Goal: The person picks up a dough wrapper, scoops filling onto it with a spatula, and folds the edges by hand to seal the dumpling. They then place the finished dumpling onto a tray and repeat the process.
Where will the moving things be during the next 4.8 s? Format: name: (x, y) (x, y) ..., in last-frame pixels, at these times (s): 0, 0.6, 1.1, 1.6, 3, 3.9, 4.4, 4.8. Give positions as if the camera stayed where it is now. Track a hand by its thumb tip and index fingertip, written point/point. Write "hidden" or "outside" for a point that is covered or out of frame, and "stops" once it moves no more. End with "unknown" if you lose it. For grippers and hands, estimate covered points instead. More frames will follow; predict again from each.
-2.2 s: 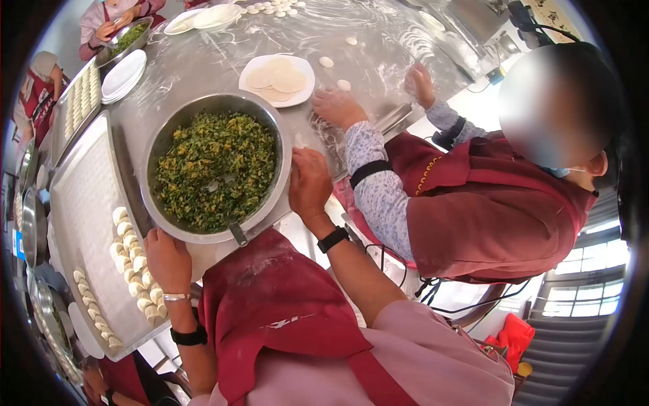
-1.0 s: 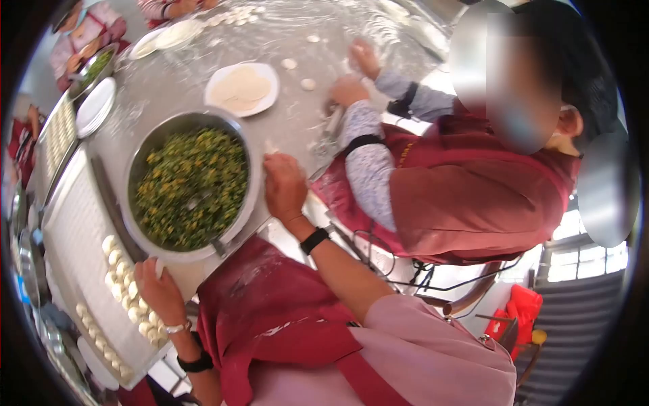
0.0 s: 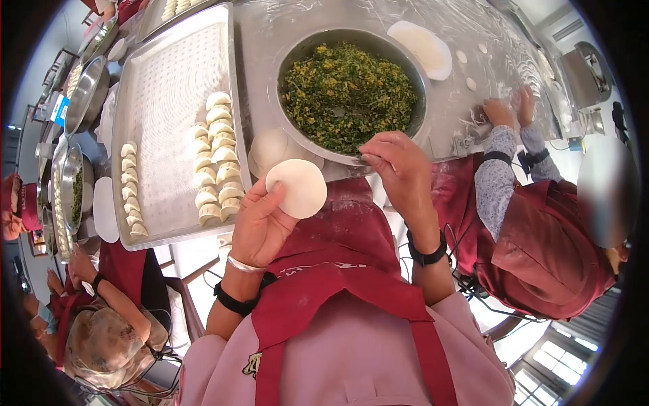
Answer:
round dough wrapper: (296, 188) (296, 180) (278, 158) (267, 136) (315, 128) (325, 138) (318, 143) (332, 154)
flat metal spatula: (361, 155) (377, 106) (358, 108) (354, 101) (374, 132) (378, 141) (371, 159) (351, 183)
left hand: (281, 186)/(291, 165) (284, 176)/(299, 161) (266, 157)/(277, 140) (248, 131)/(264, 118) (285, 108)/(317, 102) (294, 115)/(329, 113) (289, 123)/(317, 119) (299, 133)/(335, 128)
right hand: (369, 155)/(367, 146) (406, 99)/(402, 99) (375, 96)/(372, 100) (385, 96)/(379, 98) (416, 121)/(406, 120) (420, 129)/(409, 126) (385, 158)/(378, 151) (362, 187)/(364, 168)

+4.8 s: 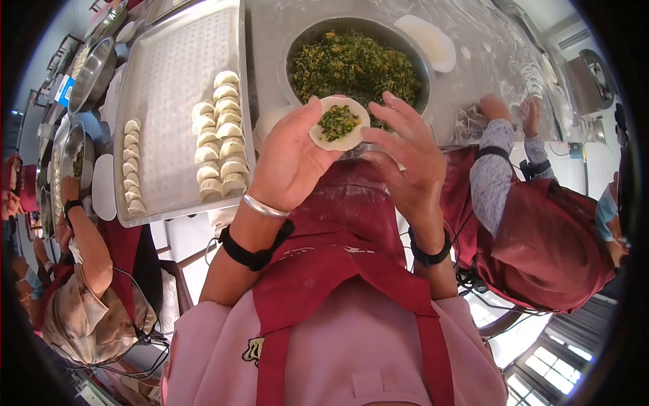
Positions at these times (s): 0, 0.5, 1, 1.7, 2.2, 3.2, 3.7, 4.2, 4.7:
round dough wrapper: (339, 123) (347, 133) (344, 105) (350, 121) (348, 128) (347, 143) (344, 149) (346, 148) (351, 140)
left hand: (308, 100)/(342, 98) (367, 142)/(365, 114) (339, 112)/(341, 85) (353, 132)/(350, 102) (348, 135)/(348, 107) (348, 155)/(350, 123) (345, 153)/(350, 125) (348, 153)/(348, 113) (353, 151)/(349, 113)
right hand: (367, 156)/(370, 134) (363, 130)/(368, 119) (369, 122)/(377, 98) (365, 127)/(368, 115) (357, 133)/(361, 115) (354, 152)/(352, 129) (350, 152)/(353, 135) (359, 146)/(359, 126) (356, 142)/(361, 126)

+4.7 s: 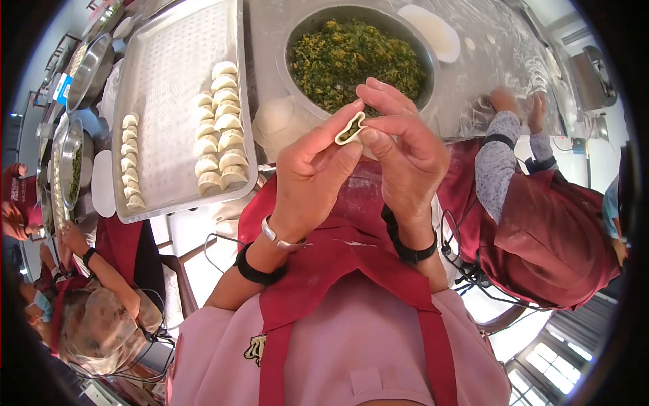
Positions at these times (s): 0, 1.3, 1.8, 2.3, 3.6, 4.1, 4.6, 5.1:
round dough wrapper: (354, 131) (350, 148) (349, 163) (348, 161) (343, 148) (344, 153) (342, 168) (334, 184)
left hand: (356, 143)/(351, 103) (345, 151)/(334, 105) (350, 167)/(347, 116) (351, 167)/(352, 136) (320, 149)/(341, 111) (323, 152)/(348, 120) (310, 147)/(353, 134) (317, 149)/(361, 144)
right hand: (360, 134)/(365, 116) (343, 145)/(344, 135) (335, 161)/(337, 137) (333, 162)/(335, 150) (350, 153)/(357, 123) (354, 150)/(358, 133) (346, 171)/(346, 155) (339, 174)/(339, 162)

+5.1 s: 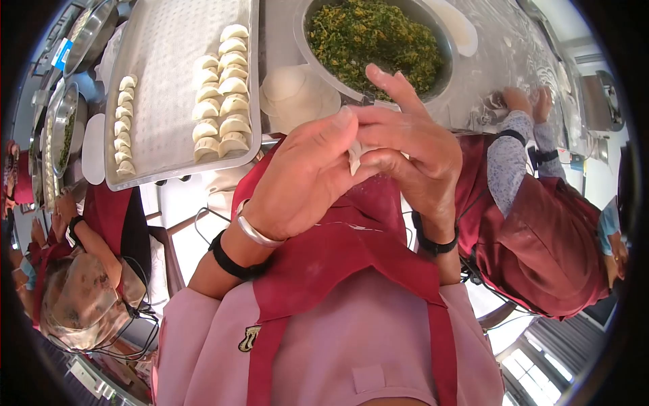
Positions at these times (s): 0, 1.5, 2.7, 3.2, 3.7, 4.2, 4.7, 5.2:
round dough wrapper: (356, 154) (363, 151) (347, 142) (349, 139) (351, 135) (300, 126) (139, 45) (201, 43)
left hand: (344, 112)/(389, 115) (365, 149)/(379, 138) (358, 143)/(371, 112) (333, 113)/(370, 104) (328, 110)/(369, 107) (297, 133)/(310, 97) (145, 46)/(151, 27) (202, 44)/(207, 36)
right hand: (363, 144)/(364, 130) (355, 142)/(362, 131) (348, 143)/(348, 113) (341, 141)/(337, 108) (346, 141)/(348, 97) (475, 124)/(461, 97) (444, 104)/(448, 93) (422, 100)/(440, 87)

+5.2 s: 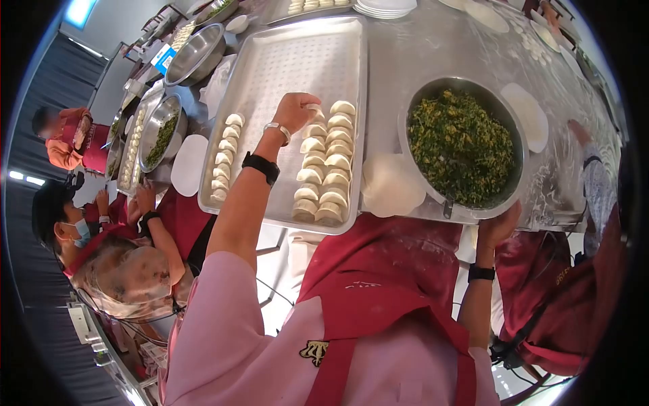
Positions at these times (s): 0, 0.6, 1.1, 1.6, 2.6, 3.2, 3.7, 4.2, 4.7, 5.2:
flat metal spatula: (448, 206) (448, 206) (448, 206) (448, 206) (448, 206) (442, 200) (489, 176) (473, 160) (467, 153) (457, 172)
round dough wrapper: hidden hidden hidden hidden (373, 222) (400, 239) (406, 229) (398, 202) (393, 182) (422, 162)
left hand: (314, 112)/(318, 104) (319, 116)/(323, 108) (314, 116)/(323, 107) (289, 202)/(300, 195) (360, 214)/(385, 216) (399, 249)/(410, 229) (405, 238)/(415, 217) (391, 196)/(406, 188) (384, 173)/(397, 162) (402, 136)/(427, 137)
right hand: (492, 199)/(509, 189) (494, 199)/(510, 189) (497, 204)/(507, 193) (393, 221)/(392, 206) (382, 238)/(381, 228) (445, 208)/(448, 195) (504, 173)/(503, 171) (486, 155)/(482, 156) (491, 157)/(486, 155) (472, 192)/(473, 184)

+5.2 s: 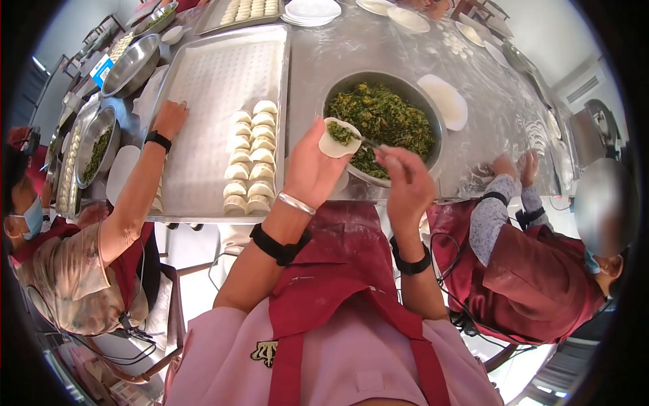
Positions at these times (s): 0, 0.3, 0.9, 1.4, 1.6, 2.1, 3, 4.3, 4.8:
flat metal spatula: (373, 146) (379, 146) (381, 155) (398, 143) (385, 137) (389, 133) (404, 166) (431, 165) (398, 169)
round dough wrapper: (339, 138) (336, 142) (335, 155) (316, 156) (316, 157) (322, 149) (360, 150) (349, 158) (352, 165)
left hand: (318, 117)/(341, 117) (312, 122)/(338, 122) (313, 136)/(340, 135) (293, 139)/(319, 136) (294, 141)/(317, 138) (301, 131)/(324, 130) (342, 127)/(367, 131) (329, 138)/(352, 138) (332, 142)/(359, 142)
right hand: (389, 158)/(388, 151) (404, 160)/(402, 153) (411, 152)/(406, 150) (418, 139)/(416, 138) (400, 132)/(397, 133) (414, 134)/(409, 132) (435, 167)/(426, 161) (447, 172)/(444, 166) (431, 168)/(424, 162)

